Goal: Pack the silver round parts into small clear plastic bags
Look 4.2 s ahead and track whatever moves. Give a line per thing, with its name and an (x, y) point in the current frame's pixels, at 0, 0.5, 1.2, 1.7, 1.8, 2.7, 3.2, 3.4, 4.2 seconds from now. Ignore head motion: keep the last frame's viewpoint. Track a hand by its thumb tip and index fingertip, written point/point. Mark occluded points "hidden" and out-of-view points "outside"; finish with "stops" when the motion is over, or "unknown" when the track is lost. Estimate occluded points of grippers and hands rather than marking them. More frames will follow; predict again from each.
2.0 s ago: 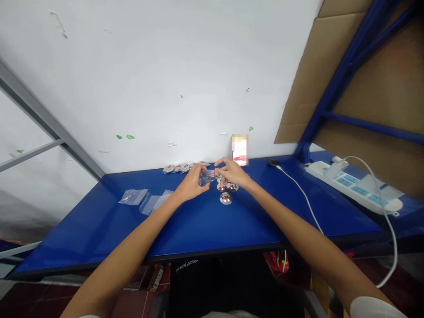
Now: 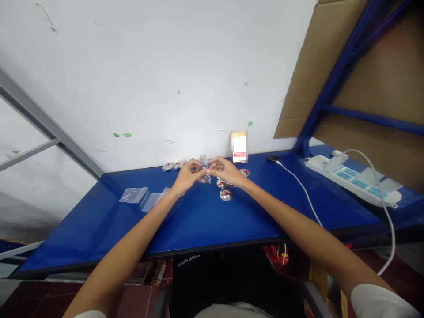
small clear plastic bag: (204, 171) (201, 171) (206, 171) (206, 168) (206, 168) (214, 157) stops
silver round part: (204, 177) (201, 173) (209, 174) (210, 174) (211, 172) (221, 158) stops
silver round part: (221, 184) (221, 184) (221, 184) (221, 184) (221, 184) (221, 184) (221, 184) (220, 182) (194, 162)
left hand: (210, 171)/(201, 168) (201, 161)/(203, 164) (202, 163)/(204, 163) (203, 164)/(205, 166) (202, 162)/(205, 164) (204, 170)/(204, 168) (223, 187)/(221, 182) (220, 184)/(220, 184) (194, 156)/(192, 159)
right hand: (207, 173)/(209, 164) (207, 174)/(207, 168) (212, 166)/(209, 165) (207, 184)/(206, 160) (206, 182)/(207, 159) (217, 168)/(217, 155) stops

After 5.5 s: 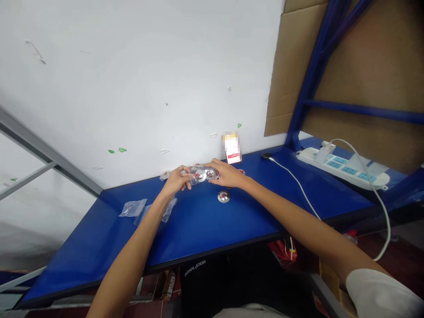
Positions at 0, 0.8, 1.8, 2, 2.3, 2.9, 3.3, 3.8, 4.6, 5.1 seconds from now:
small clear plastic bag: (203, 173) (203, 175) (200, 170) (205, 168) (203, 176) (203, 177) (202, 181) (201, 183) (203, 188) (204, 186)
silver round part: (211, 174) (212, 176) (204, 173) (206, 172) (203, 178) (203, 178) (202, 182) (201, 184) stops
silver round part: (200, 175) (203, 177) (203, 173) (206, 172) (203, 178) (203, 178) (202, 182) (202, 184) stops
left hand: (197, 176)/(190, 173) (200, 176)/(190, 177) (183, 164)/(187, 166) (190, 166)/(189, 164) (201, 172)/(200, 173) (198, 172)/(201, 172) (199, 175)/(203, 177) (198, 175)/(200, 175) (202, 187)/(202, 188) (203, 188)/(201, 188)
right hand: (210, 181)/(203, 168) (209, 184)/(199, 169) (205, 173)/(203, 165) (204, 175)/(203, 165) (202, 173)/(200, 173) (203, 173)/(199, 175) (206, 177)/(205, 177) (206, 175)/(205, 178) (208, 186)/(208, 187) (210, 189)/(208, 186)

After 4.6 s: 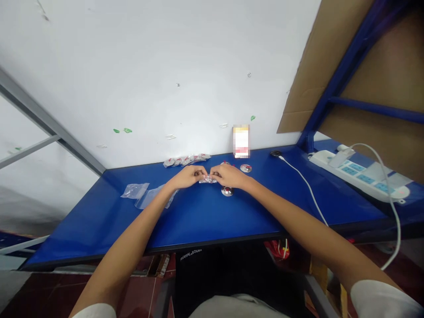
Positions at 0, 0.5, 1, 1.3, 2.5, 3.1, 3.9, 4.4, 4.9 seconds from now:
small clear plastic bag: (207, 178) (208, 177) (209, 175) (209, 177) (206, 175) (208, 151) (210, 155) stops
silver round part: (207, 179) (208, 177) (209, 175) (209, 177) hidden (208, 152) (210, 156) stops
silver round part: (207, 179) (208, 177) (209, 175) (209, 177) hidden (208, 152) (210, 156) stops
left hand: (206, 177)/(206, 179) (208, 178)/(205, 178) (205, 176)/(207, 179) (208, 178)/(206, 180) (203, 175)/(207, 176) (195, 169)/(203, 169) (199, 172)/(205, 173) (210, 175)/(213, 176) (165, 185)/(148, 181)
right hand: (212, 177)/(212, 178) (214, 180)/(212, 177) (216, 175)/(212, 176) (218, 174)/(212, 180) (212, 179)/(208, 179) (211, 151)/(209, 155) (212, 155)/(208, 153) (228, 160)/(225, 162) (224, 161)/(221, 163)

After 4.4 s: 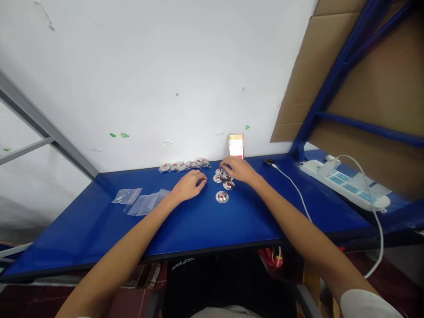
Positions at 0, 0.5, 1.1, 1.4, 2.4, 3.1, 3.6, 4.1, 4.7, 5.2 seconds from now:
small clear plastic bag: (127, 196) (124, 200) (147, 188) (159, 182) stops
small clear plastic bag: (140, 206) (146, 203) (175, 198) (178, 200) stops
small clear plastic bag: (158, 199) (158, 199) (158, 199) (158, 199) (204, 171) (200, 169) (200, 170) (201, 172) (200, 164) (193, 165)
left hand: (206, 181)/(209, 182) (161, 190)/(144, 185) (184, 178)/(175, 173) (191, 165)/(190, 170) (201, 174)/(203, 173) (202, 175)/(202, 160) (201, 176)/(202, 169) (200, 178)/(202, 170) (198, 174)/(197, 170) (203, 179)/(201, 168)
right hand: (224, 166)/(221, 169) (220, 167)/(217, 169) (221, 168)/(217, 171) (211, 174)/(209, 175) (208, 170)/(210, 166) (211, 161)/(206, 167) (212, 163)/(200, 164) (208, 169)/(198, 168) (215, 161)/(208, 161) (218, 174)/(216, 175)

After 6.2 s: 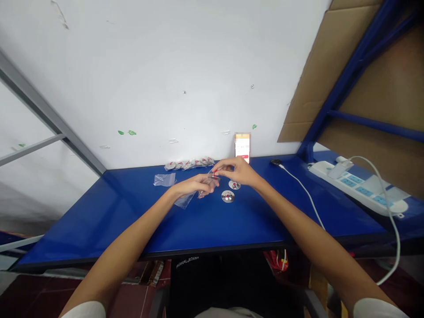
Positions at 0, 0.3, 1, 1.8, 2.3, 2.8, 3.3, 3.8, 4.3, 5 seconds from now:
small clear plastic bag: (208, 183) (210, 184) (207, 169) (192, 167) (195, 170) (204, 173) (208, 176) (205, 181) (206, 181) (207, 178)
silver round part: (213, 176) (214, 180) (208, 176) (193, 174) (195, 177) (203, 177) (206, 180) (201, 184) (203, 184) (207, 181)
silver round part: (228, 196) (228, 196) (228, 196) (228, 196) (227, 196) (225, 165) (217, 167) (210, 176) (209, 179) (208, 180)
left hand: (215, 192)/(220, 187) (216, 194)/(221, 191) (213, 184)/(218, 179) (201, 165)/(209, 167) (206, 172)/(207, 170) (209, 185)/(217, 181) (206, 191)/(217, 187) (210, 178)/(213, 188) (212, 174)/(217, 183) (210, 165)/(217, 173)
right hand: (215, 172)/(213, 172) (218, 174)/(215, 178) (217, 162)/(215, 165) (219, 168)/(220, 173) (229, 201)/(226, 194) (224, 170)/(221, 167) (217, 171)/(214, 167) (214, 178)/(212, 175) (212, 174)/(210, 173) (213, 171)/(213, 171)

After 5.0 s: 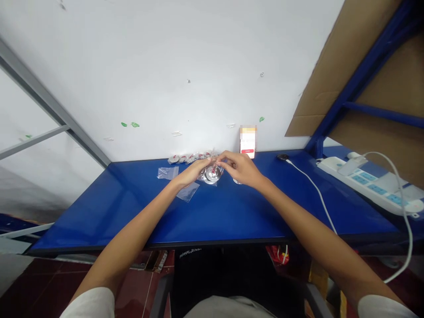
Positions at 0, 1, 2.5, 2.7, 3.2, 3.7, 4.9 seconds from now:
small clear plastic bag: (211, 171) (210, 169) (215, 166) (214, 163) (214, 165) (215, 165) (214, 169)
silver round part: (211, 175) (210, 171) (216, 168) (213, 166) (214, 167) stops
silver round part: (212, 174) (211, 170) (217, 168) (214, 165) (214, 167) stops
left hand: (214, 158)/(221, 167) (212, 155)/(222, 157) (206, 158)/(210, 158) (211, 160)/(210, 156) (211, 161)/(211, 159) (214, 164)/(212, 160) (215, 164)/(210, 167)
right hand: (217, 164)/(217, 165) (216, 165)/(216, 165) (224, 155)/(219, 154) (222, 157)/(218, 153) (220, 160)/(218, 159) (219, 161)/(217, 158) (217, 163)/(218, 164)

